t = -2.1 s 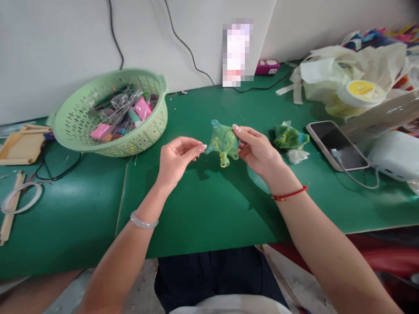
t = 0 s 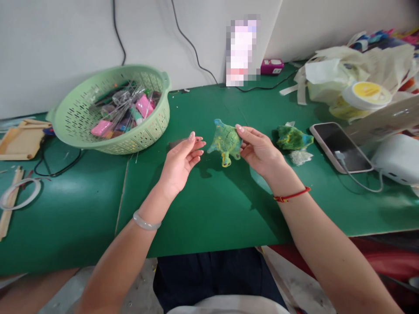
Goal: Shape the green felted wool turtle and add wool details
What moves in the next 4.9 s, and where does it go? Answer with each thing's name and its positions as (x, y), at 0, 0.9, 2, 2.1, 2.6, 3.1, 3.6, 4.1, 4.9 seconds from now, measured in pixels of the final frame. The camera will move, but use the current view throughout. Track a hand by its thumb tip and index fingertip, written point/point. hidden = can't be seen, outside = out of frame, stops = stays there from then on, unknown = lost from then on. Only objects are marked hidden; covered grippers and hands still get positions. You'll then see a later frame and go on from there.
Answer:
left hand: (197, 130)/(201, 139) (212, 149)/(222, 139) (212, 155)/(220, 137) (211, 150)/(215, 138) (217, 146)/(210, 159) (212, 141)/(207, 160) (216, 145)/(209, 159) (216, 143)/(208, 161) (210, 139)/(209, 164)

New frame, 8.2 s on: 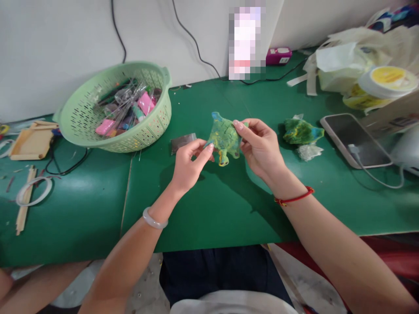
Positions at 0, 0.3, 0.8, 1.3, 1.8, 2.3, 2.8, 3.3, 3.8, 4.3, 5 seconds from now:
green felted wool turtle: (224, 136) (223, 136) (223, 138) (222, 140) (218, 167) (222, 166) stops
small clear container with dark contents: (183, 143) (183, 143) (183, 143) (183, 143) (187, 144) (199, 145) (204, 146) (204, 145) (205, 146) (205, 145) (184, 141)
left hand: (217, 144)/(214, 155) (217, 143)/(213, 155) (216, 146)/(214, 156) (219, 144)/(211, 156) (195, 154)/(192, 132) (208, 153)/(210, 132) (206, 148)/(214, 133) (207, 149)/(213, 132) (207, 150)/(213, 133) (207, 149)/(212, 131) (188, 147)/(185, 125)
right hand: (232, 121)/(241, 126) (232, 121)/(240, 127) (234, 122)/(239, 128) (227, 127)/(234, 129) (211, 146)/(215, 151) (215, 147)/(211, 147) (214, 149)/(211, 150) (213, 147)/(208, 149) (214, 148)/(208, 153) (214, 147)/(210, 150) (225, 131)/(220, 135)

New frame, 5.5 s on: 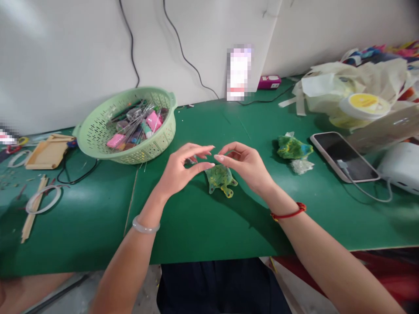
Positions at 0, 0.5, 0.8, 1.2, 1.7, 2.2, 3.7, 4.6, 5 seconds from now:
green felted wool turtle: (220, 177) (220, 177) (220, 177) (220, 177) (220, 177) (218, 177) (215, 158) stops
left hand: (212, 165)/(214, 149) (220, 166)/(217, 165) (220, 176)/(215, 176) (230, 183)/(217, 183) (211, 153)/(209, 158) (205, 152)/(199, 157) (196, 141)/(192, 150) (200, 144)/(196, 150) (191, 145)/(199, 141)
right hand: (212, 158)/(220, 157) (209, 163)/(219, 160) (211, 174)/(218, 165) (215, 178)/(217, 171) (225, 144)/(219, 162) (212, 177)/(231, 168) (213, 161)/(227, 145) (213, 162)/(228, 143) (216, 157)/(228, 144)

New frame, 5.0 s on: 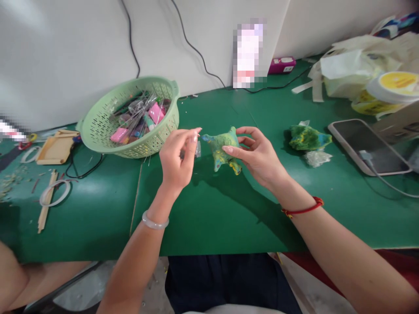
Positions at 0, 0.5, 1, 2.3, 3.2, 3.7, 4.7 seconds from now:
green felted wool turtle: (223, 147) (228, 144) (229, 142) (230, 141) (226, 145) (226, 146) (224, 148)
left hand: (196, 136)/(204, 131) (204, 151)/(208, 127) (204, 150)/(210, 127) (212, 154)/(214, 127) (204, 140)/(210, 128) (201, 139)/(209, 126) (198, 135)/(209, 133)
right hand: (223, 148)/(236, 135) (228, 141)/(240, 131) (227, 141)/(243, 130) (226, 143)/(245, 127) (221, 148)/(239, 131) (221, 149)/(238, 132) (222, 151)/(236, 133)

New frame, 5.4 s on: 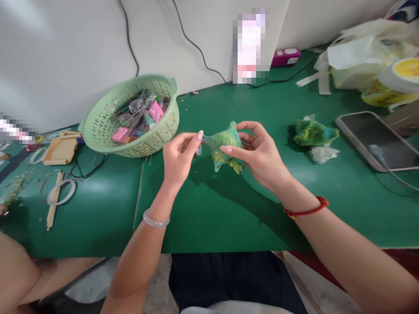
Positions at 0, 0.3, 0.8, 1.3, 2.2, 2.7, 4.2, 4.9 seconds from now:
green felted wool turtle: (224, 145) (225, 146) (223, 146) (223, 147) (228, 154) stops
small clear container with dark contents: (198, 150) (198, 150) hidden hidden (194, 148) (202, 145) (216, 149) (193, 144)
left hand: (204, 132)/(203, 139) (205, 133)/(204, 138) (206, 132)/(203, 141) (204, 130)/(206, 141) (203, 155)/(199, 135) (215, 151)/(212, 129) (218, 152)/(222, 135) (201, 148)/(195, 128)
right hand: (221, 150)/(236, 130) (221, 149)/(237, 130) (221, 150)/(236, 131) (221, 149)/(235, 131) (220, 150)/(234, 139) (229, 142)/(229, 140) (221, 147)/(219, 150) (230, 135)/(229, 137)

